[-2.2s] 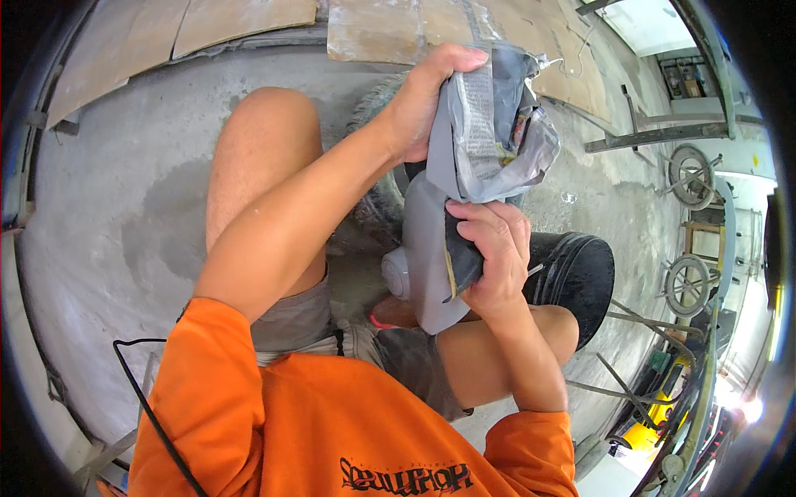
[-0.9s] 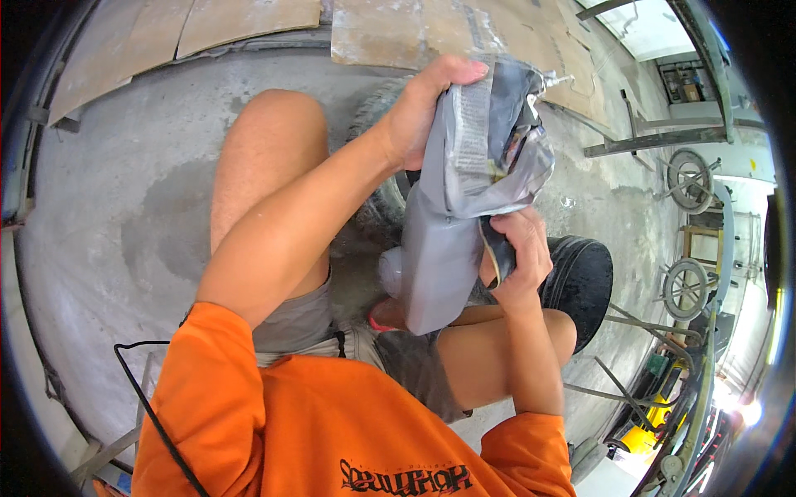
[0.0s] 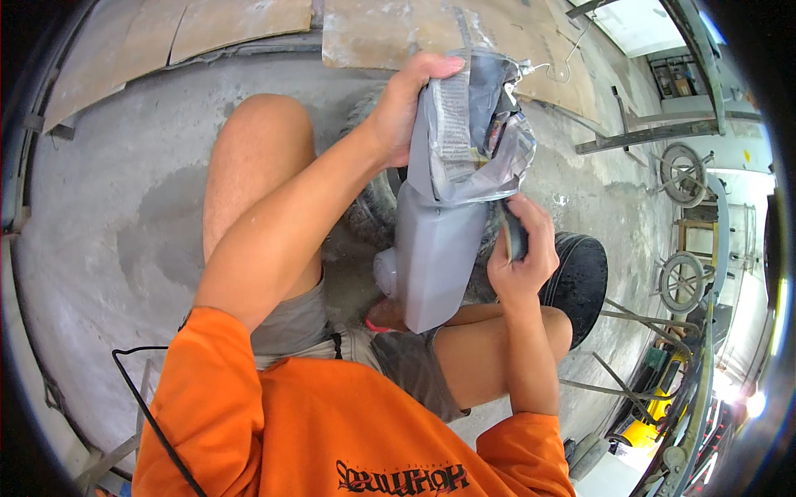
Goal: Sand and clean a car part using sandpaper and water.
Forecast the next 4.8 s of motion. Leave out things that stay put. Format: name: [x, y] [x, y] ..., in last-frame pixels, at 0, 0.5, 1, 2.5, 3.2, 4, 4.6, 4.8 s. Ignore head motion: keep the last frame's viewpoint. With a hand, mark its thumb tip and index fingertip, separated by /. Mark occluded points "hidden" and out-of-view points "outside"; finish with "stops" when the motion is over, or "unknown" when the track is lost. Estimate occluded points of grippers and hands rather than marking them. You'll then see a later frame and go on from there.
gray car side mirror housing: [445, 209] [444, 198] [457, 192] [479, 204] [451, 177] [427, 173] [414, 179] [416, 191]
black sandpaper pad: [512, 234] [471, 243] [482, 253] [510, 258] [493, 213] [520, 224] [507, 240] [522, 247]
left hand: [450, 56]/[488, 86] [445, 47]/[489, 78] [460, 53]/[493, 75] [498, 89]/[440, 62] [440, 63]/[397, 62] [380, 65]/[345, 77] [337, 76]/[336, 79] [329, 78]/[351, 80]
right hand: [495, 231]/[502, 204] [465, 238]/[477, 208] [468, 264]/[497, 211] [491, 249]/[534, 230] [481, 215]/[513, 195] [525, 230]/[508, 221] [517, 246]/[495, 235] [526, 248]/[503, 236]

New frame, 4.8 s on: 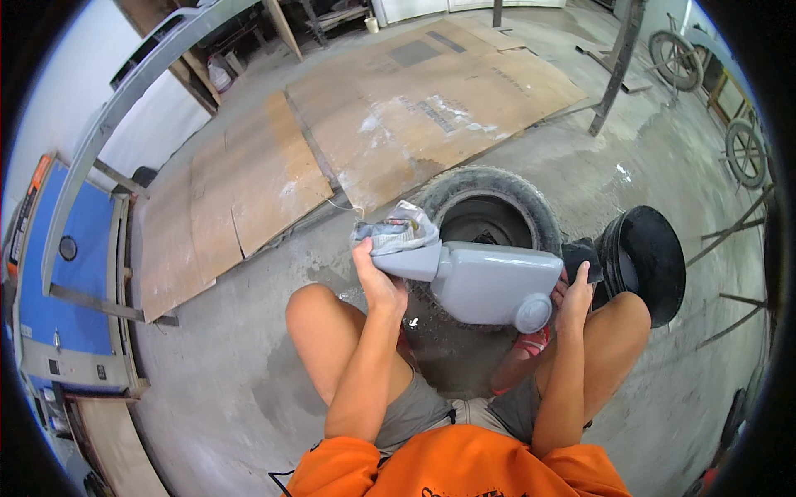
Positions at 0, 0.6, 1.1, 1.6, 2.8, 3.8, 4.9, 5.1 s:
gray car side mirror housing: [470, 275] [460, 275] [446, 253] [474, 256] [457, 263] [467, 279] stops
black sandpaper pad: [581, 262] [569, 275] [490, 290] [471, 295] [567, 323] hidden [498, 232] [513, 205]
left hand: [361, 237]/[378, 226] [353, 229]/[377, 197] [563, 222]/[534, 145] [578, 273]/[567, 230] [540, 322]/[544, 288] [507, 336]/[511, 323] [507, 266]/[503, 257] [493, 241]/[485, 239]
right hand: [582, 261]/[563, 263] [575, 282]/[540, 276] [501, 278]/[474, 279] [483, 286]/[453, 281] [570, 328]/[567, 337] [603, 294]/[600, 282] [513, 233]/[508, 236] [526, 219]/[525, 230]

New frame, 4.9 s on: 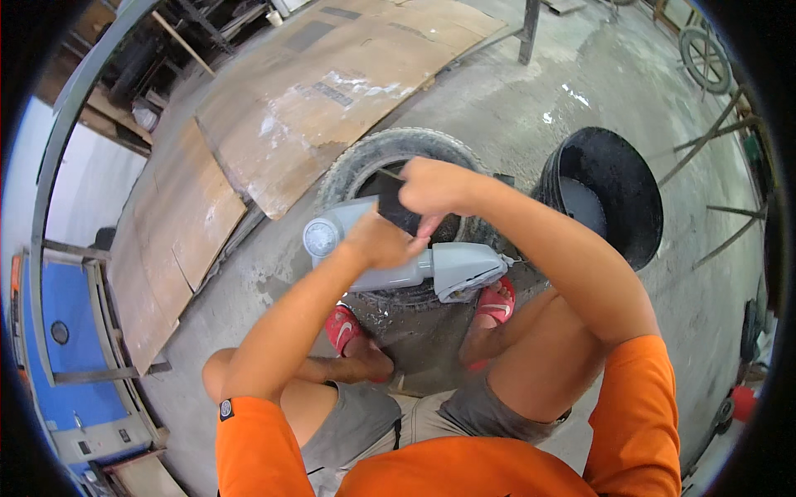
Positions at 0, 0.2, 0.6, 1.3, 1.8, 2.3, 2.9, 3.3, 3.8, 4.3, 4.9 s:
gray car side mirror housing: [400, 266] [400, 266] [400, 266] [400, 266] [400, 266] [400, 249] [385, 245] [385, 251] [402, 232] [392, 242] [385, 255]
black sandpaper pad: [398, 205] [404, 170] [408, 157] [514, 106] [580, 155] [612, 187] [386, 212] [379, 223] [403, 224] [399, 227] [363, 201]
left hand: [427, 238]/[424, 226] [410, 212]/[405, 210] [411, 236]/[416, 224] [401, 266]/[395, 231] [419, 241]/[399, 211] [418, 200]/[407, 206] [417, 239]/[397, 212] [350, 267]/[330, 251] [336, 198]/[358, 185] [336, 241]/[344, 224] [378, 300]/[397, 288]
right hand: [415, 201]/[413, 206] [423, 182]/[429, 194] [427, 166]/[424, 172] [519, 100]/[501, 98] [585, 223]/[589, 219] [599, 178]/[593, 178] [381, 210]/[383, 200] [366, 207]/[369, 211] [395, 203]/[398, 211] [392, 207]/[396, 216] [354, 189]/[372, 187]

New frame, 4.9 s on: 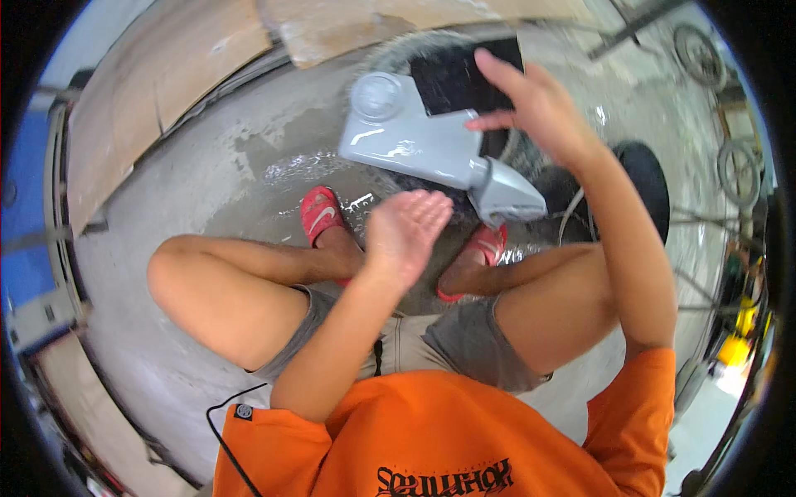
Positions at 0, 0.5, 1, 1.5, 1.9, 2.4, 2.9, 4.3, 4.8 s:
black sandpaper pad: [466, 77] [541, 108] [535, 185] [498, 210] [497, 198] [490, 201] [515, 202] [475, 184] [597, 157]
left hand: [406, 190]/[420, 187] [468, 153]/[470, 125] [461, 132]/[463, 108] [454, 140]/[465, 114] [462, 139]/[469, 113] [481, 137]/[477, 110] [486, 136]/[481, 110] [481, 129]/[475, 104] unknown
right hand: [480, 60]/[471, 71] [549, 103]/[529, 103] [528, 190]/[528, 165] [494, 243]/[502, 184] [488, 234]/[498, 170] [487, 201]/[504, 161] [505, 207]/[526, 174] [474, 204]/[493, 181] [577, 170]/[571, 153]

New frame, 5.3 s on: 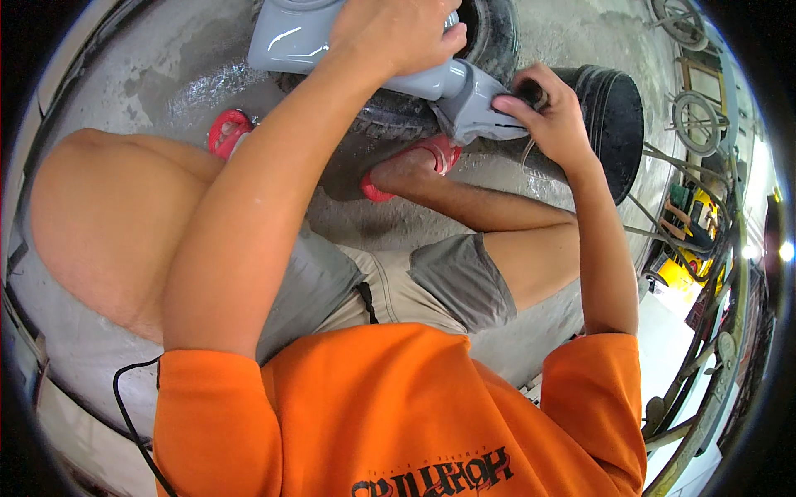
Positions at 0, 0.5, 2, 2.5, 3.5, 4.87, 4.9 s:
gray car side mirror housing: [379, 50] [369, 53] [408, 82] [411, 79] stops
black sandpaper pad: [530, 94] [487, 103] [509, 93] [503, 76] [508, 81] [498, 109] [486, 112]
right hand: [488, 102]/[510, 85] [477, 118]/[496, 87] [477, 96]/[502, 85] [478, 89]/[493, 85] [478, 71]/[494, 78] [494, 111]/[496, 96] [489, 117]/[496, 100]

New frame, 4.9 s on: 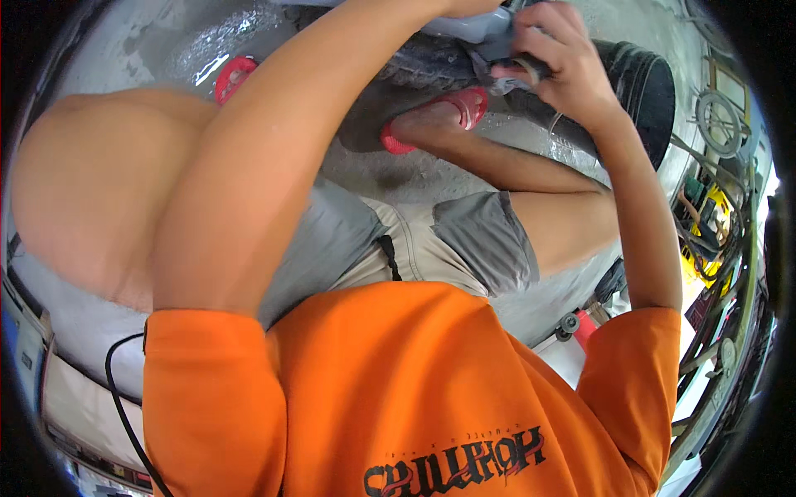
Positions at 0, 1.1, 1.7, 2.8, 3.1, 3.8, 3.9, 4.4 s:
gray car side mirror housing: [450, 25] [457, 24] [443, 20] [440, 14] stops
black sandpaper pad: [527, 67] [566, 60] [545, 68] [542, 33] [538, 46] [603, 70] [578, 63] [575, 51]
right hand: [529, 73]/[540, 56] [534, 67]/[553, 47] [549, 69]/[565, 57] [533, 51]/[549, 34] [535, 67]/[553, 51] [573, 73]/[588, 59] [558, 70]/[569, 56] [552, 44]/[551, 50]

